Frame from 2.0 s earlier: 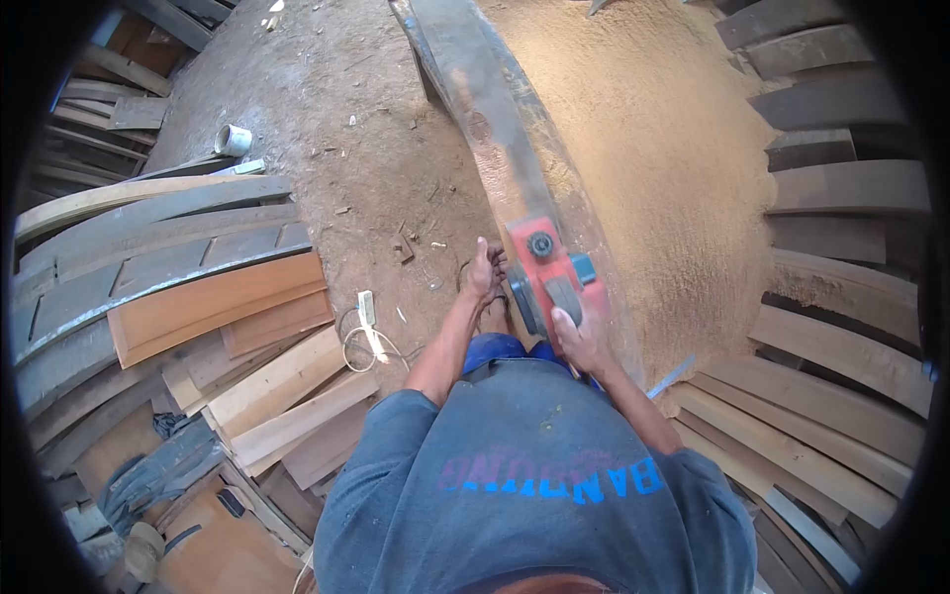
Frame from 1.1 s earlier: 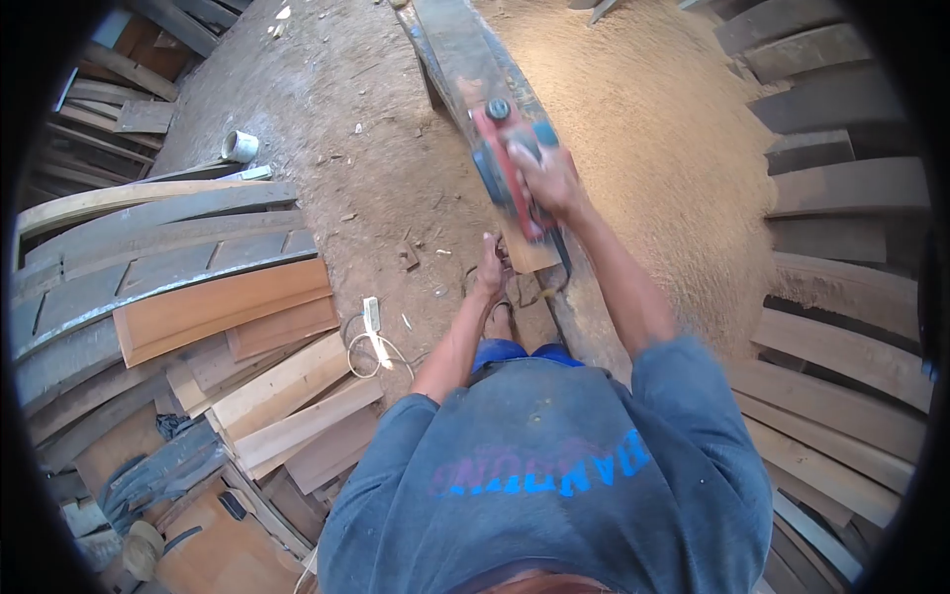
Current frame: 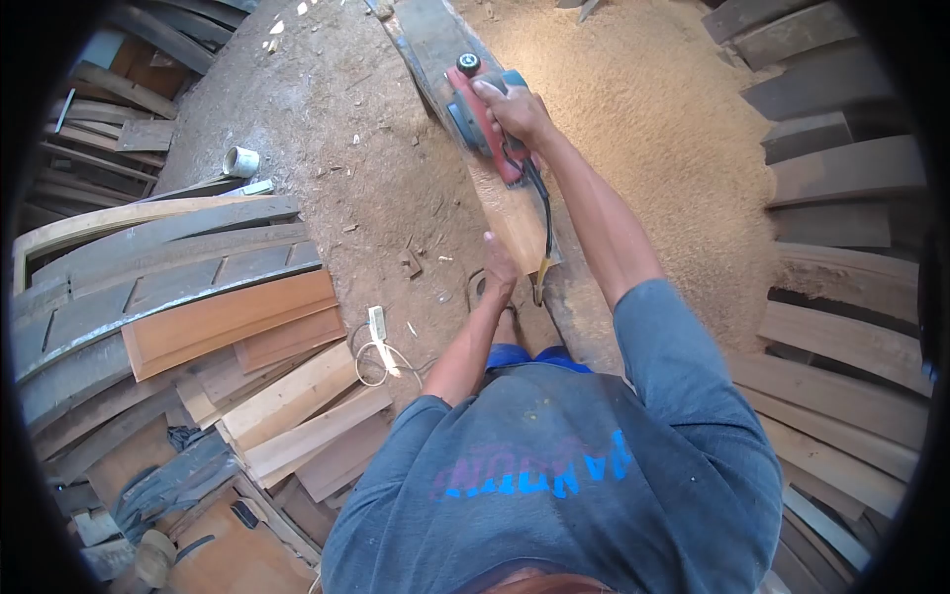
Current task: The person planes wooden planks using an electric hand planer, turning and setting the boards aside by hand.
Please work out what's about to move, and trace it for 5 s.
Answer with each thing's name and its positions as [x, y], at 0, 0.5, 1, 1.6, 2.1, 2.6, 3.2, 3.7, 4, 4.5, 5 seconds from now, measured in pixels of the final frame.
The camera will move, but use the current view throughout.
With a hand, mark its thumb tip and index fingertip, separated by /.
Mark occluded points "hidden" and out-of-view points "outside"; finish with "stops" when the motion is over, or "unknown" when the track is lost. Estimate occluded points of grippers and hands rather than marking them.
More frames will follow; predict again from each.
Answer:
red and teal electric hand planer: [488, 119] [572, 293] [493, 116] [546, 260] [497, 181] [608, 295] [600, 323] [609, 332] stops
partly planed light wooden plank: [493, 171] [497, 139] [479, 143] [456, 119] [456, 119] [480, 158] [554, 265] [500, 229] [479, 248] [489, 317] [647, 467]
left hand: [491, 231]/[514, 224] [487, 234]/[515, 228] [495, 233]/[518, 226] [468, 241]/[506, 240] [467, 241]/[502, 236] [526, 238]/[516, 229] [531, 301]/[480, 279] [498, 299]/[471, 272] [507, 300]/[495, 281] [480, 268]/[509, 260] [572, 261]/[595, 266]
right hand: [476, 82]/[487, 111] [579, 321]/[581, 312] [483, 83]/[492, 104] [546, 279]/[548, 288] [489, 173]/[494, 185] [611, 294]/[605, 297] [604, 331]/[600, 337] [556, 299]/[598, 269] [475, 295]/[544, 251] [512, 309]/[545, 283] [597, 370]/[577, 350]

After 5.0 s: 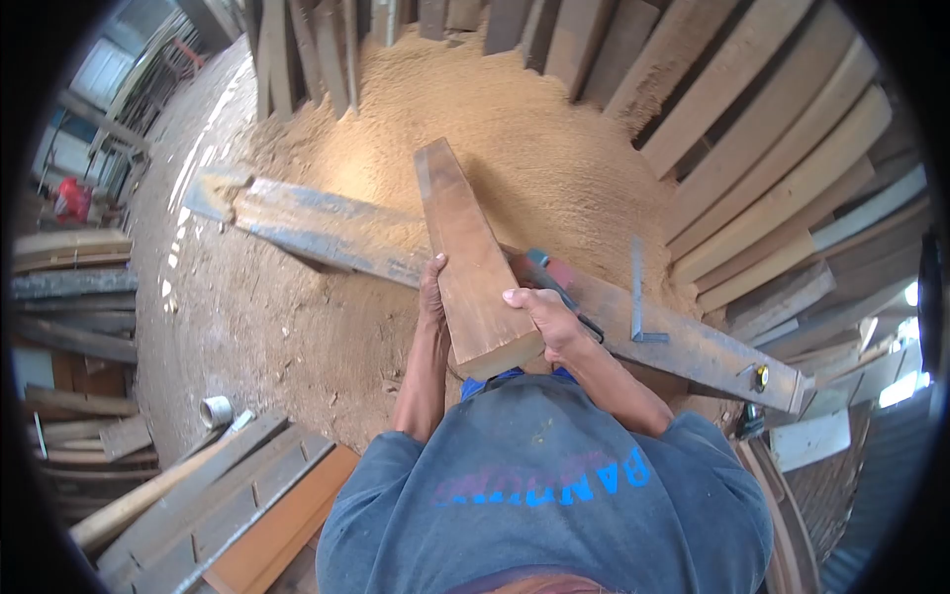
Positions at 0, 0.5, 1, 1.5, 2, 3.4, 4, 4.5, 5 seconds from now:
partly planed light wooden plank: [469, 252] [709, 254] [766, 224] [753, 168] [833, 173] [785, 267] [776, 273] [771, 272] [775, 265]
left hand: [443, 256]/[469, 248] [603, 220]/[610, 230] [681, 233]/[648, 194] [687, 203]/[667, 142] [789, 183]/[759, 123] [639, 340]/[631, 310] [666, 337]/[652, 316] [675, 330]/[654, 313] [674, 324]/[655, 315]
right hand: [508, 293]/[491, 299] [682, 272]/[639, 270] [747, 205]/[717, 212] [716, 210]/[713, 177] [812, 184]/[800, 152] [771, 267]/[773, 253] [777, 260]/[780, 256] [776, 256]/[777, 253] [817, 279]/[828, 280]

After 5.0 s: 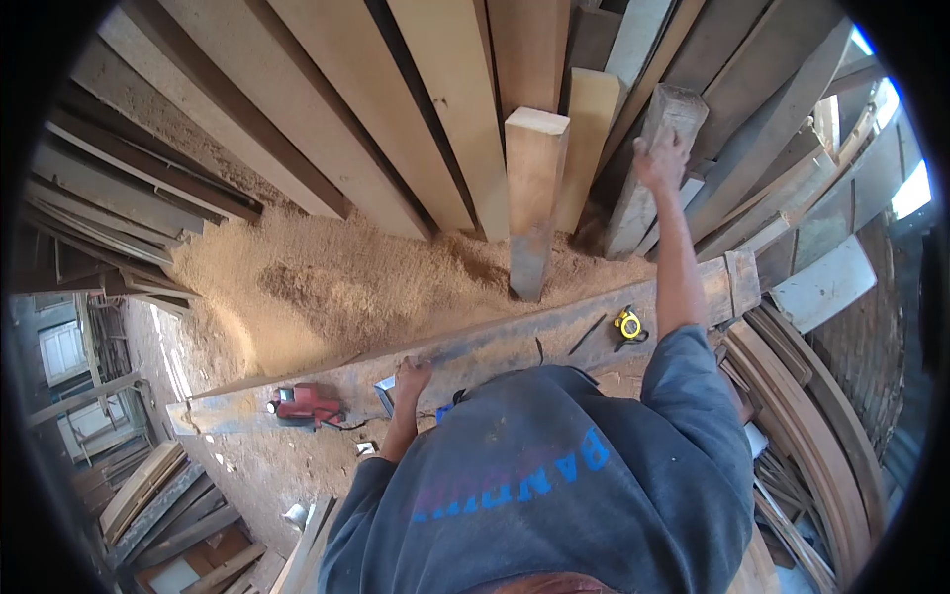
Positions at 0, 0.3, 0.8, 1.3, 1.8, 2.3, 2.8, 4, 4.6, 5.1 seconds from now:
weathered grey wooden plank: [650, 171] [653, 170] [660, 183] [581, 249] [571, 290] [570, 295] [545, 297] [314, 410] [316, 406] [324, 404]
left hand: [428, 362]/[412, 358] [427, 363]/[412, 360] [438, 316]/[420, 302] [559, 206]/[580, 217] [543, 259]/[559, 250] [526, 312]/[549, 283] [381, 456]/[432, 396] [335, 515]/[338, 491] [329, 505]/[330, 484] [334, 490]/[337, 475]
right hand: [640, 142]/[671, 123] [674, 115]/[682, 85] [674, 158]/[682, 123] [590, 290]/[600, 258] [604, 243]/[596, 259] [607, 270]/[589, 265] [567, 347]/[565, 320] [288, 496]/[276, 467] [300, 475]/[290, 462] [307, 466]/[305, 464]

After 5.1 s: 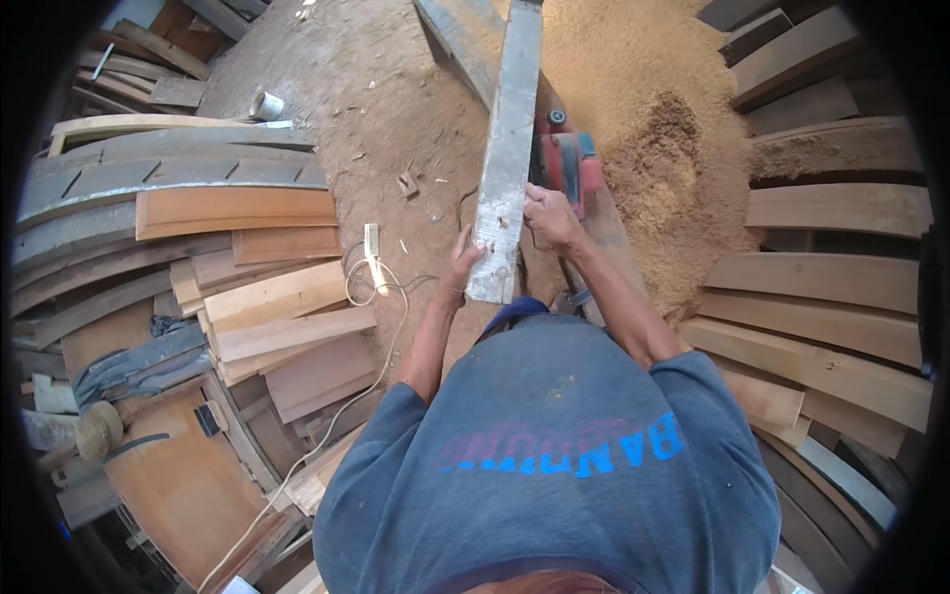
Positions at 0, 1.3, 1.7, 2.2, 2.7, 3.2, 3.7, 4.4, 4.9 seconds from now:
weathered grey wooden plank: [508, 156] [512, 103] [507, 85] [496, 80] [478, 99] [475, 108] [475, 111] [478, 101] [478, 91]
left hand: [480, 246]/[476, 226] [466, 195]/[471, 199] [503, 147]/[476, 130] [493, 149]/[457, 107] [458, 149]/[459, 146] [475, 210]/[432, 166] [458, 210]/[434, 176] [450, 195]/[432, 187] [471, 187]/[464, 189]
right hand: [522, 206]/[509, 191] [586, 181]/[590, 185] [583, 168]/[592, 165] [556, 172]/[580, 162] [559, 171]/[576, 164] [557, 171]/[574, 164] stops

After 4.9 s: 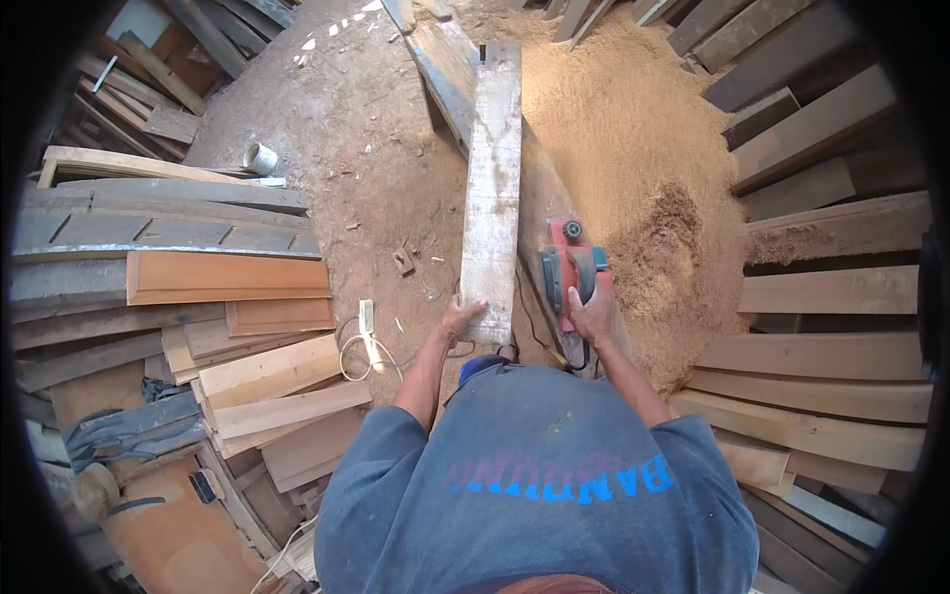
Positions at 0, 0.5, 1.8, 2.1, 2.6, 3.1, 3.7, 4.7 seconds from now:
weathered grey wooden plank: [493, 193] [499, 193] [478, 134] [468, 135] [447, 180] [464, 183] [489, 205] [504, 213]
left hand: [486, 300]/[474, 294] [485, 303]/[516, 295] [422, 202]/[525, 160] [417, 212]/[524, 162] [455, 262]/[519, 240] [453, 280]/[502, 259] [475, 317]/[470, 297] [464, 319]/[457, 287]
right hand: [571, 288]/[585, 275] [572, 289]/[589, 278] [571, 292]/[585, 272] [570, 289]/[585, 272] [578, 285]/[607, 264] [516, 237]/[518, 218] [504, 275]/[484, 279] [516, 263]/[493, 269]

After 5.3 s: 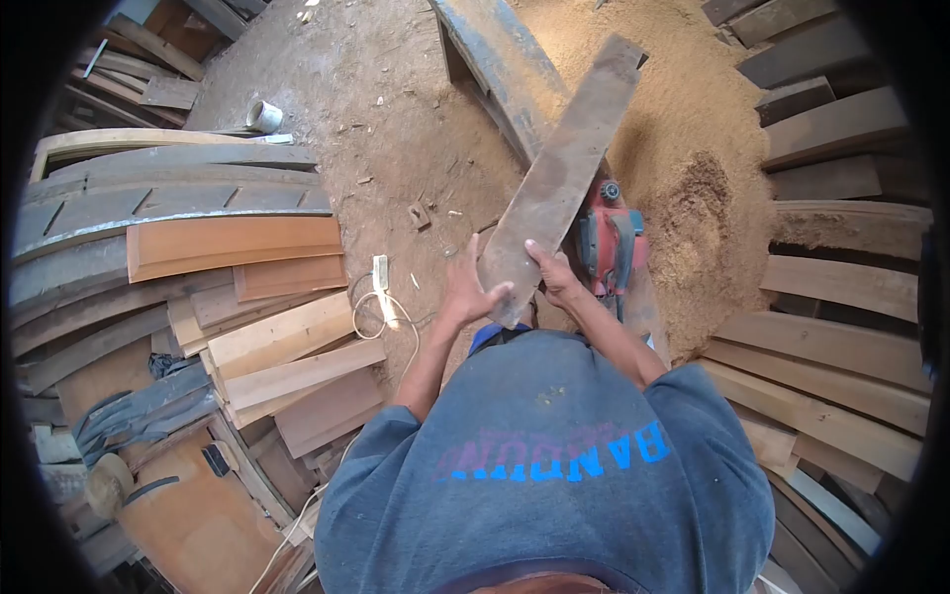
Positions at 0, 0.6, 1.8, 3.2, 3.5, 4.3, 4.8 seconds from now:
weathered grey wooden plank: [561, 181] [565, 174] [509, 141] [507, 22] [518, 22] [528, 131] [503, 92]
left hand: [506, 287]/[473, 241] [507, 269]/[486, 248] [499, 236]/[508, 236] [412, 93]/[457, 46] [427, 99]/[472, 54] [516, 236]/[535, 233] [496, 196]/[515, 198]
right hand: [527, 242]/[520, 242] [526, 248]/[521, 249] [525, 210]/[525, 216] [615, 239]/[639, 230] [614, 238]/[635, 229] [617, 239]/[628, 232] [606, 242]/[605, 240]

